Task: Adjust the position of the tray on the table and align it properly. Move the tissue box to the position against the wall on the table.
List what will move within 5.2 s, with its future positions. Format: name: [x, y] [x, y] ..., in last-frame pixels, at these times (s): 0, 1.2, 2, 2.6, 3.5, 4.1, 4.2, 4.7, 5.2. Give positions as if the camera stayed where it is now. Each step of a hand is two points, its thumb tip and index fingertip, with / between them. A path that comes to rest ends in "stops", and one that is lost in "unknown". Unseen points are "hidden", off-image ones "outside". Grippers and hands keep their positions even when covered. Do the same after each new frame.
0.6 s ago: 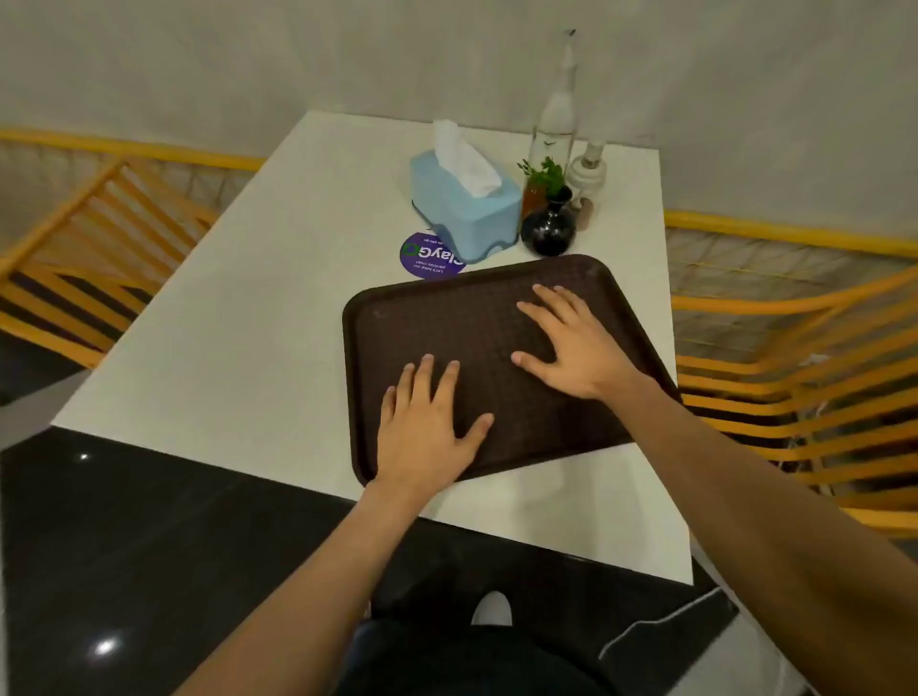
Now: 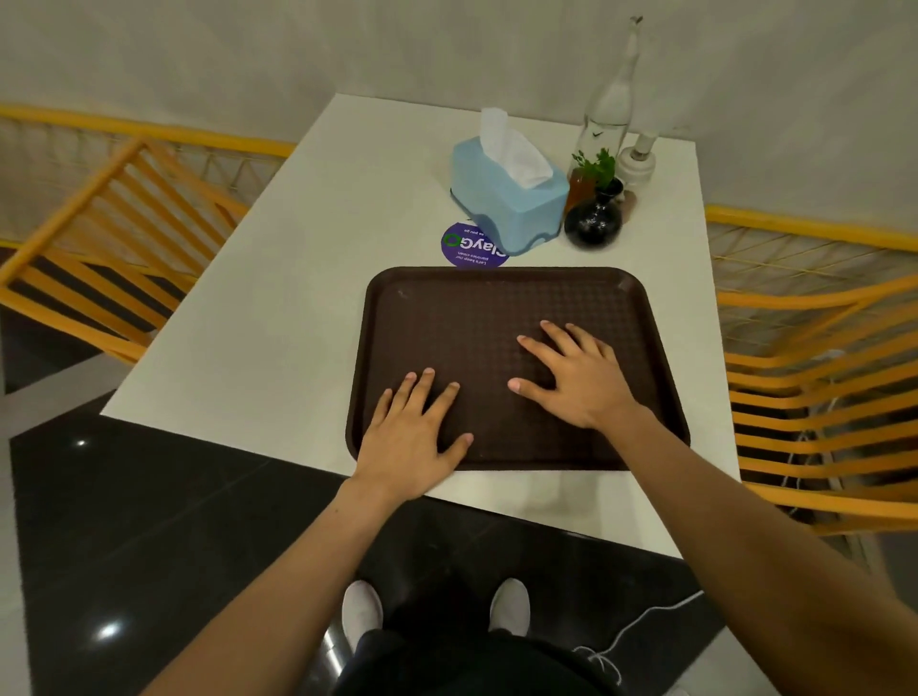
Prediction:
dark brown plastic tray: [511, 362] [354, 350] [335, 341] [310, 305] [319, 292] [317, 293] [316, 294] [313, 272] [313, 272]
left hand: [468, 431]/[453, 380] [242, 357]/[211, 322] [214, 318]/[206, 292] [205, 264]/[214, 238] [223, 256]/[226, 226] [222, 256]/[226, 226] [222, 257]/[226, 227] [278, 212]/[287, 187] [453, 188]/[434, 139]
right hand: [514, 377]/[524, 336] [436, 307]/[452, 287] [411, 306]/[433, 314] [381, 296]/[406, 286] [371, 284]/[412, 264] [389, 293]/[409, 262] [388, 293]/[409, 262] [427, 249]/[451, 228] [492, 193]/[558, 167]

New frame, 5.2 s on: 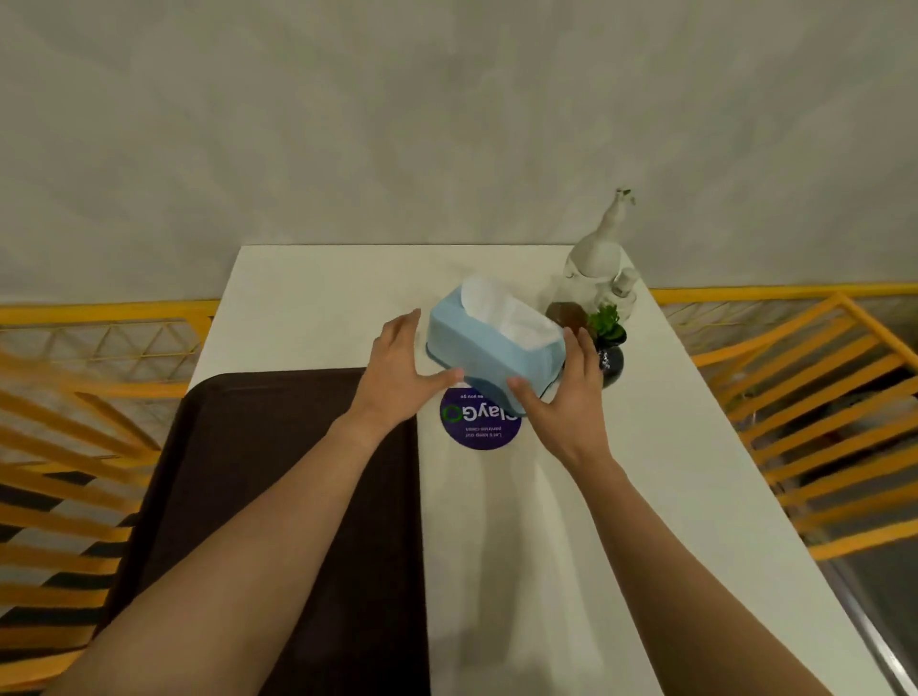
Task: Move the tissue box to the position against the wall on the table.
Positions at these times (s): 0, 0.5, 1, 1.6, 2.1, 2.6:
light blue tissue box: [495, 342] [497, 344] [452, 321] [330, 310] [290, 308] [290, 281]
left hand: [462, 374]/[415, 314] [479, 358]/[440, 297] [440, 335]/[403, 293] [312, 326]/[268, 290] [240, 326]/[216, 293] [241, 294]/[213, 267]
right hand: [511, 373]/[569, 330] [506, 384]/[556, 335] [471, 350]/[502, 300] [345, 330]/[360, 273] [297, 318]/[325, 276] [295, 290]/[324, 255]

